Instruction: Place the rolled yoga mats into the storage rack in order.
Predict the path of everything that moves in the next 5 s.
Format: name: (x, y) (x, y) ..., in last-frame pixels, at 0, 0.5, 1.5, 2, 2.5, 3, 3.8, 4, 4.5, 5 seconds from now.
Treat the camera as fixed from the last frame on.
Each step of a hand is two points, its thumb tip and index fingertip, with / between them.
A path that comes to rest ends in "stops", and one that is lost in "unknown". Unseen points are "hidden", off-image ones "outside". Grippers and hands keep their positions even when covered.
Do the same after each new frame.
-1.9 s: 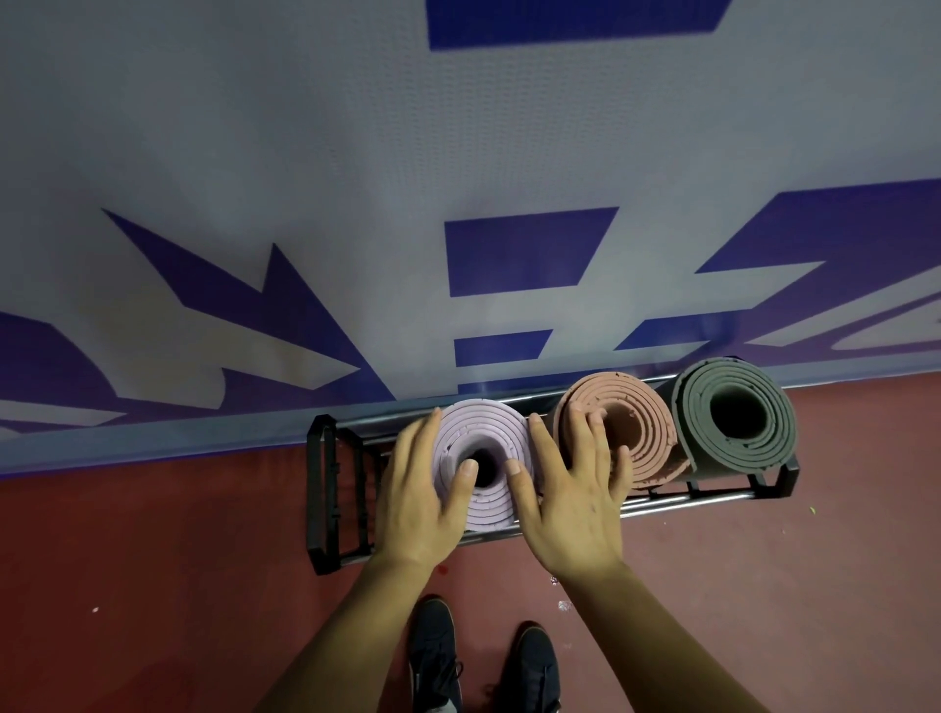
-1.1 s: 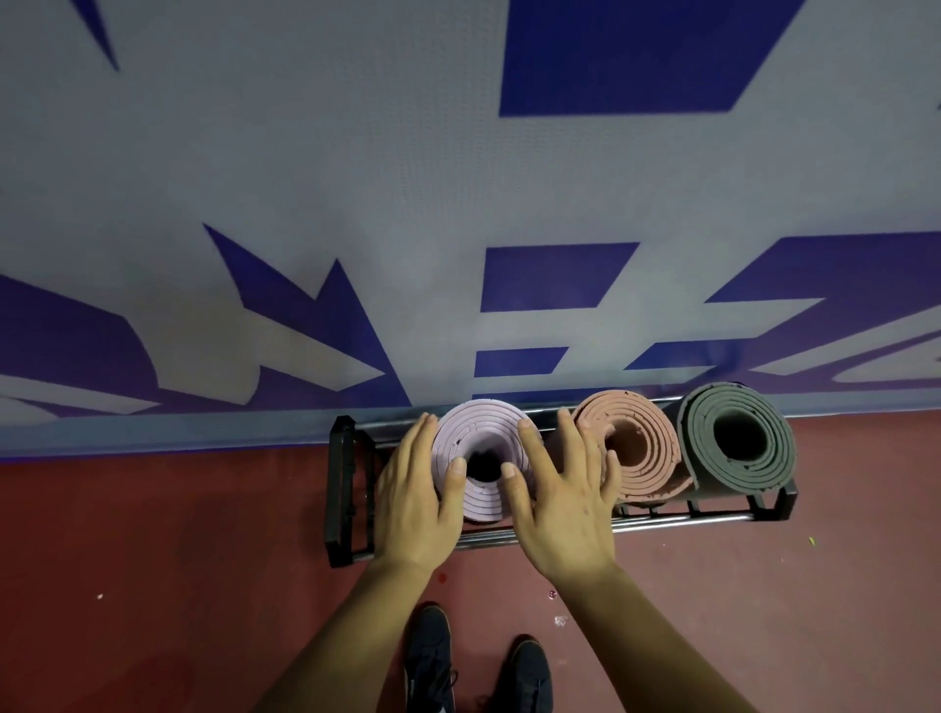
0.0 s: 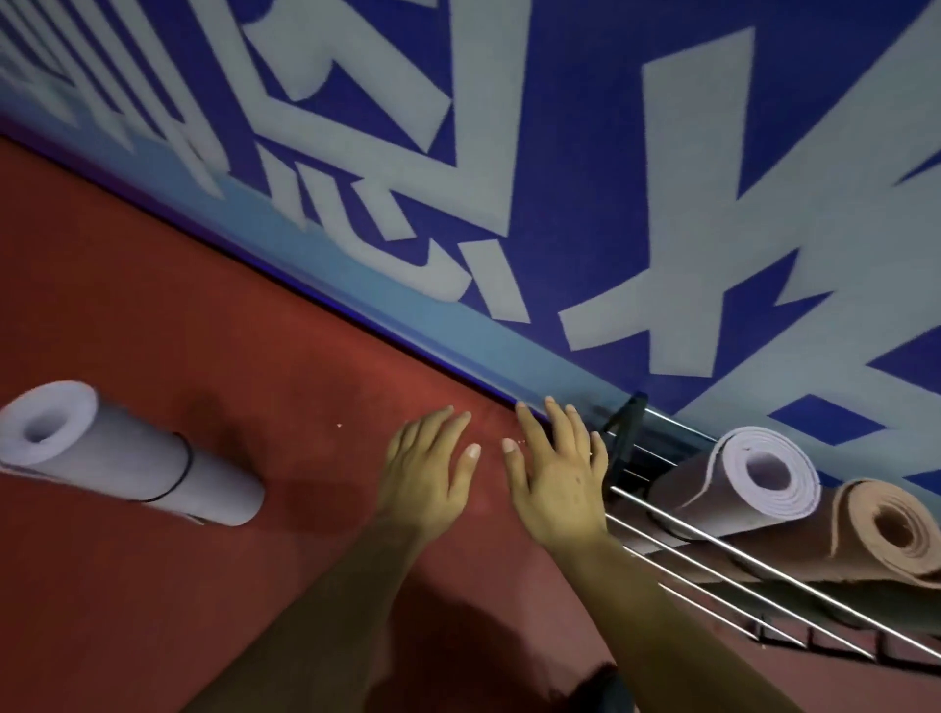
rolled lavender yoga mat with black strap: (129, 459) (129, 459) (136, 458) (169, 463) (298, 530) (669, 600) (879, 429) (930, 401) outside outside
left hand: (469, 448)/(462, 420) (138, 471)/(156, 445) (24, 415)/(48, 384) (30, 413)/(74, 395) (91, 467)/(176, 431) unknown
right hand: (515, 441)/(521, 404) (147, 458)/(193, 416) (37, 420)/(110, 402) (44, 424)/(102, 417) (43, 509)/(146, 487) unknown

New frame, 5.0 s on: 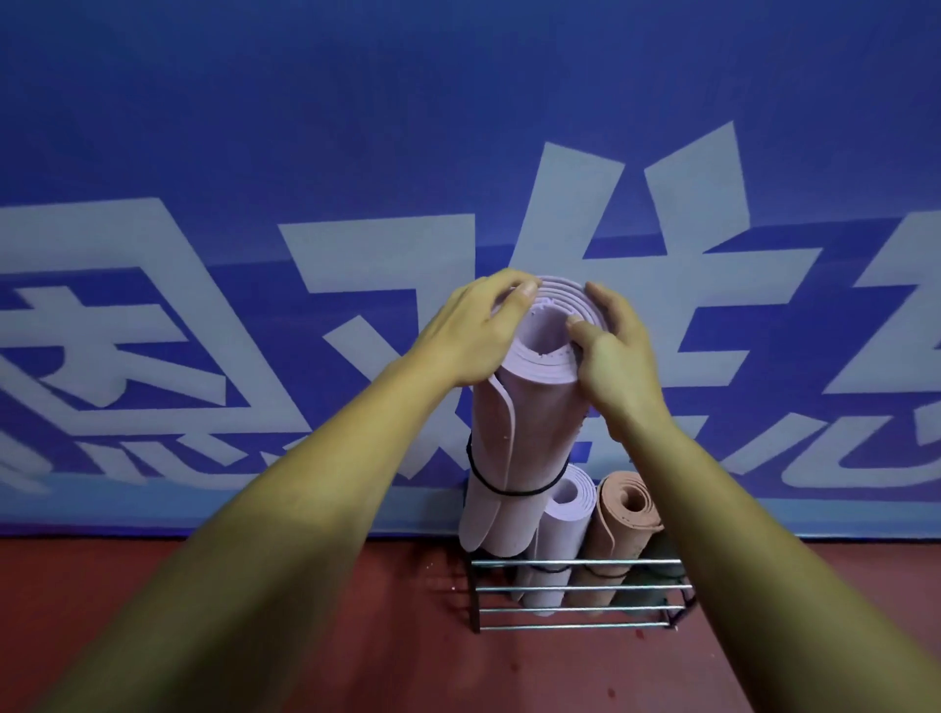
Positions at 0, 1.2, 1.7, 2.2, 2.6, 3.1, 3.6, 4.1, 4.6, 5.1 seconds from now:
rolled lavender yoga mat with black strap: (526, 420) (537, 379) (545, 371) (529, 363) (530, 356) (521, 368) (522, 372) (525, 363) (520, 358) (515, 356)
left hand: (526, 283)/(539, 288) (555, 339)/(512, 295) (542, 312)/(515, 285) (529, 295)/(497, 290) (499, 282)/(498, 287) (480, 325)/(473, 316) (486, 339)/(482, 325) (498, 333)/(477, 320) (514, 346)/(469, 335) (515, 346)/(463, 333)
right hand: (575, 322)/(583, 284) (575, 312)/(589, 288) (580, 309)/(597, 276) (561, 302)/(581, 266) (562, 297)/(583, 262) (534, 313)/(573, 275) (521, 344)/(572, 283) (526, 323)/(571, 268) (539, 315)/(548, 262) (544, 317)/(538, 266)

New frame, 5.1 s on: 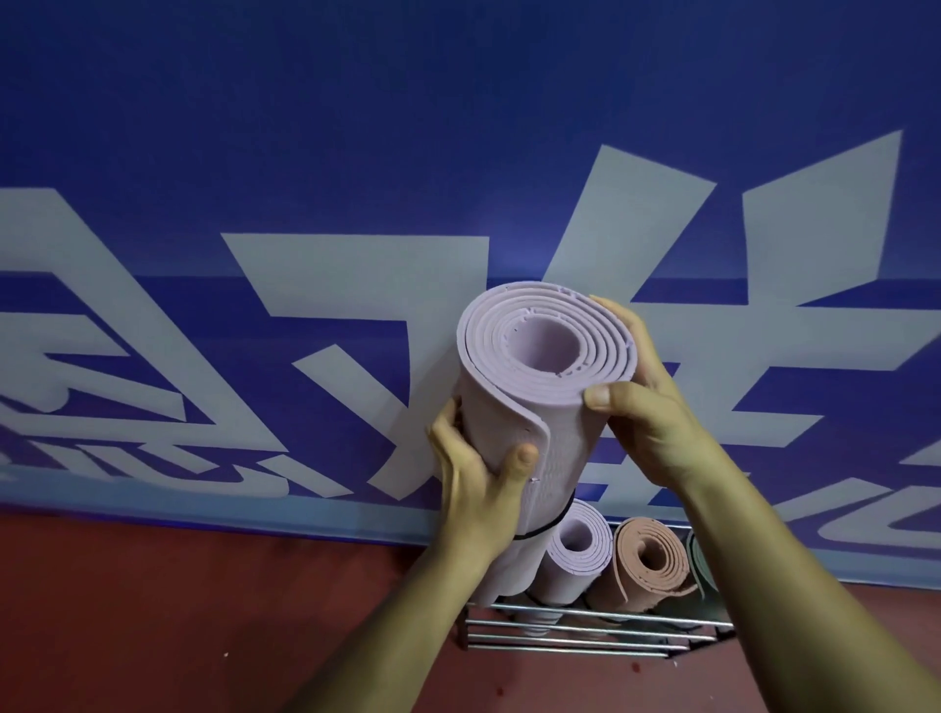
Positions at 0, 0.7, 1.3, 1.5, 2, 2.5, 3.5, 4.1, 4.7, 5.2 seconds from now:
rolled lavender yoga mat with black strap: (532, 444) (528, 480) (532, 476) (520, 490) (513, 498) (510, 494) (501, 519) (504, 523) (507, 528) (498, 530)
left hand: (534, 438)/(464, 393) (511, 398)/(500, 384) (515, 401)/(512, 366) (508, 433)/(503, 398) (500, 458)/(492, 430) (488, 452)/(488, 428) (478, 498)/(475, 476) (481, 503)/(489, 480) (485, 510)/(488, 479) (476, 513)/(480, 483)
right hand: (578, 403)/(572, 316) (570, 403)/(579, 352) (572, 410)/(588, 363) (552, 445)/(568, 394) (538, 476)/(553, 428) (537, 470)/(552, 423) (516, 512)/(530, 472) (521, 501)/(541, 476) (523, 511)/(536, 486) (514, 511)/(527, 489)

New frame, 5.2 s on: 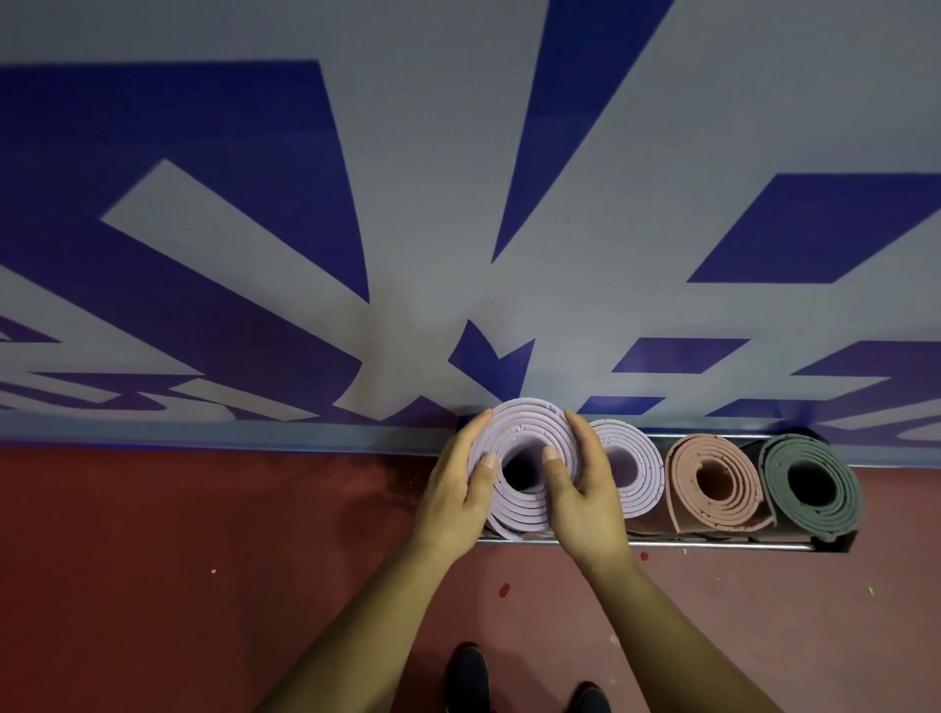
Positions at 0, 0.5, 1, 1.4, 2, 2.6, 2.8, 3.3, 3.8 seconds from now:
left hand: (492, 454)/(495, 411) (486, 457)/(484, 417) (490, 465)/(487, 430) (504, 466)/(495, 431) (543, 468)/(534, 425) (615, 492)/(611, 447) (651, 488)/(640, 445) (725, 494)/(707, 451) (711, 478)/(691, 444)
right hand: (547, 447)/(563, 414) (537, 445)/(552, 418) (530, 459)/(547, 430) (546, 468)/(557, 442) (575, 476)/(582, 440) (669, 499)/(668, 470) (710, 497)/(707, 463) (788, 488)/(783, 459) (779, 468)/(773, 433)

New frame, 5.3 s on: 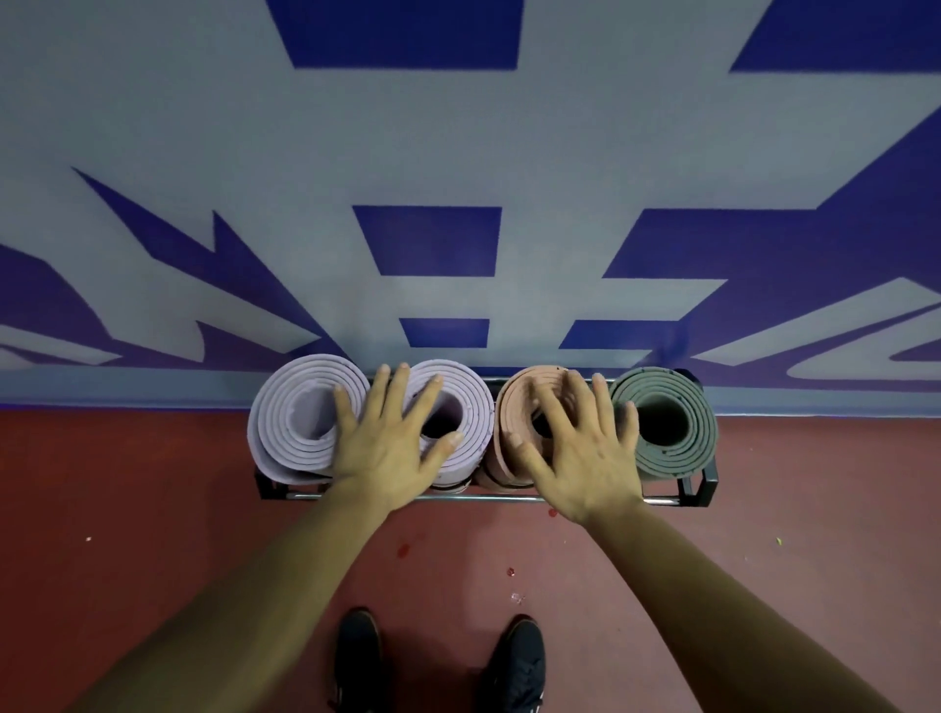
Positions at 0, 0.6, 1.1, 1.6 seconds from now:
left hand: (451, 430)/(432, 374) (441, 429)/(424, 367) (436, 420)/(418, 357) (445, 435)/(432, 375)
right hand: (522, 432)/(542, 380) (506, 438)/(526, 382) stops

